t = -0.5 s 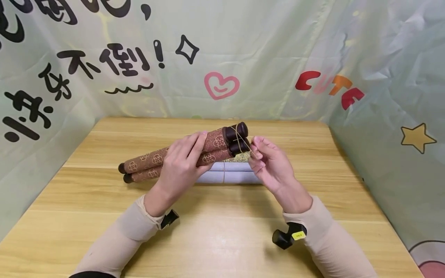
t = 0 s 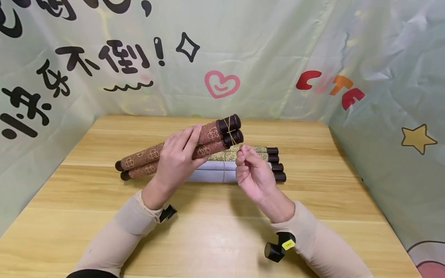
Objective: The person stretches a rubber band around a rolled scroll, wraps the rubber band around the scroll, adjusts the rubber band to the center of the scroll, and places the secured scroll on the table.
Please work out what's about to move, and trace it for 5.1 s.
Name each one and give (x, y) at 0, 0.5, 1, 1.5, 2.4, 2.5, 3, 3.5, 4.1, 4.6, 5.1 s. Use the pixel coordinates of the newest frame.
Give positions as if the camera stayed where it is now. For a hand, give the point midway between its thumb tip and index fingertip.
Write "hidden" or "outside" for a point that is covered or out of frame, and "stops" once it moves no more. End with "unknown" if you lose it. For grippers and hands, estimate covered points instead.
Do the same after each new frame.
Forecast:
dark red patterned scroll: (182, 150) (179, 150) (177, 153) (180, 158) (183, 167) (183, 169) (183, 173) (184, 177) (187, 178) (181, 163) (179, 164)
yellow rubber band: (232, 134) (228, 136) (225, 129) (230, 136) (238, 146) (238, 147) (238, 149) (236, 153) (226, 162) (221, 145) (220, 143)
left hand: (209, 141) (210, 142) (207, 141) (212, 147) (219, 158) (219, 158) (221, 161) (223, 165) (224, 165) (214, 149) (211, 148)
right hand: (248, 148) (241, 152) (243, 150) (248, 144) (246, 146) (245, 147) (243, 152) (242, 152) (228, 163) (228, 158) (224, 159)

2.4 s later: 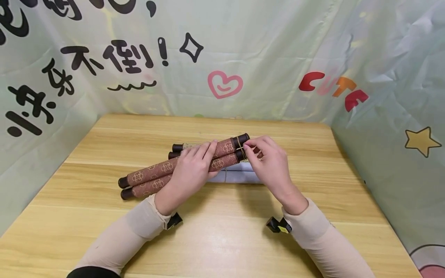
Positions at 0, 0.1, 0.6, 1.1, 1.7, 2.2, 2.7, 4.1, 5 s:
dark red patterned scroll: (186, 167) (185, 168) (185, 173) (186, 176) (189, 178) (184, 163) (181, 163) (187, 172) (187, 170)
yellow rubber band: (241, 147) (241, 147) (241, 149) (238, 153) (229, 162) (224, 145) (223, 143) (232, 162) (233, 163)
left hand: (221, 158) (222, 159) (223, 161) (225, 165) (226, 165) (216, 149) (214, 148) (223, 167) (224, 168)
right hand: (249, 146) (248, 147) (246, 152) (244, 153) (231, 163) (230, 158) (226, 160) (238, 164) (238, 166)

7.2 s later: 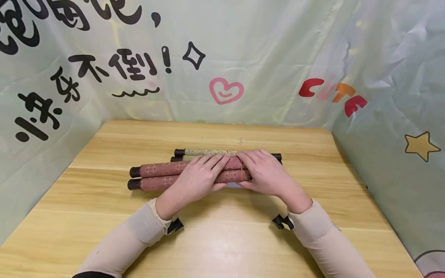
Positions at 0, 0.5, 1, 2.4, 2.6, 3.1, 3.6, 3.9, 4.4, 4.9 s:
dark red patterned scroll: (199, 172) (210, 165) (217, 163) (221, 159) (221, 159) (220, 162) stops
yellow rubber band: (242, 168) (258, 164) (266, 163) (271, 156) (272, 156) (270, 162) (267, 164) (265, 162) (261, 169) (263, 164)
left hand: (232, 171) (227, 169) (214, 166) (198, 161) (197, 161) (196, 163) (199, 165) stops
right hand: (241, 169) (255, 165) (264, 164) (274, 158) (275, 158) (268, 164) (265, 166) (270, 163) (259, 169) (265, 166)

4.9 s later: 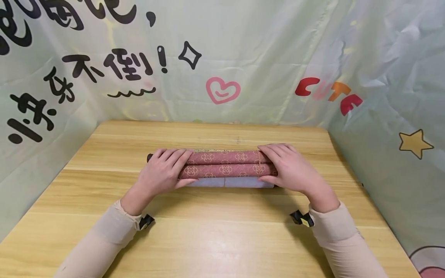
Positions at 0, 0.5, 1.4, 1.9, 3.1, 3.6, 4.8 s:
dark red patterned scroll: (220, 164) (220, 164) (222, 166) (224, 169) (224, 170) (224, 172) (229, 171)
yellow rubber band: (260, 164) (259, 164) (254, 166) (253, 169) (252, 170) stops
left hand: (197, 166) (196, 166) (198, 167) (200, 170) (201, 171) (202, 173) (209, 172)
right hand: (262, 165) (260, 166) (260, 168) (253, 171) (255, 171) (251, 174) (247, 174)

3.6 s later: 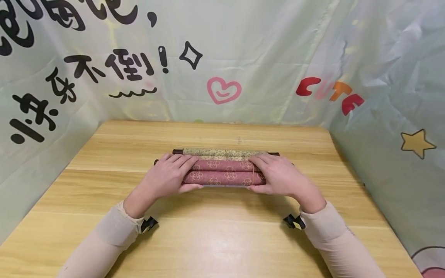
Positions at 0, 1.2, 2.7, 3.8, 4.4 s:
dark red patterned scroll: (225, 172) (230, 171) (232, 172) (232, 170) (235, 174)
left hand: (203, 173) (210, 172) (211, 173) (211, 172) (214, 175)
right hand: (252, 174) (248, 174) (252, 174) (253, 172) (243, 176)

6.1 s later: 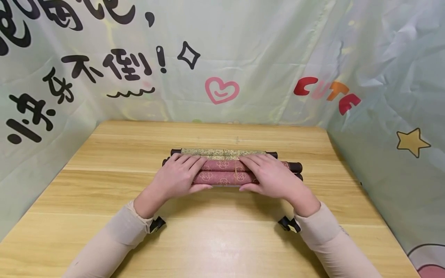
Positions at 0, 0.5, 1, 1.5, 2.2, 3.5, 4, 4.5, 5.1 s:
dark red patterned scroll: (231, 172) (228, 169) (227, 174) (226, 181) (225, 191) (224, 197) stops
yellow rubber band: (236, 172) (232, 168) (228, 174) (226, 181) (226, 191) (224, 197) stops
left hand: (211, 173) (208, 170) (205, 175) (203, 182) (202, 192) (202, 200) (202, 200) (197, 190) (189, 170)
right hand: (244, 173) (256, 172) (260, 177) (257, 184) (256, 192) (254, 200) (256, 202) (263, 188) (274, 172)

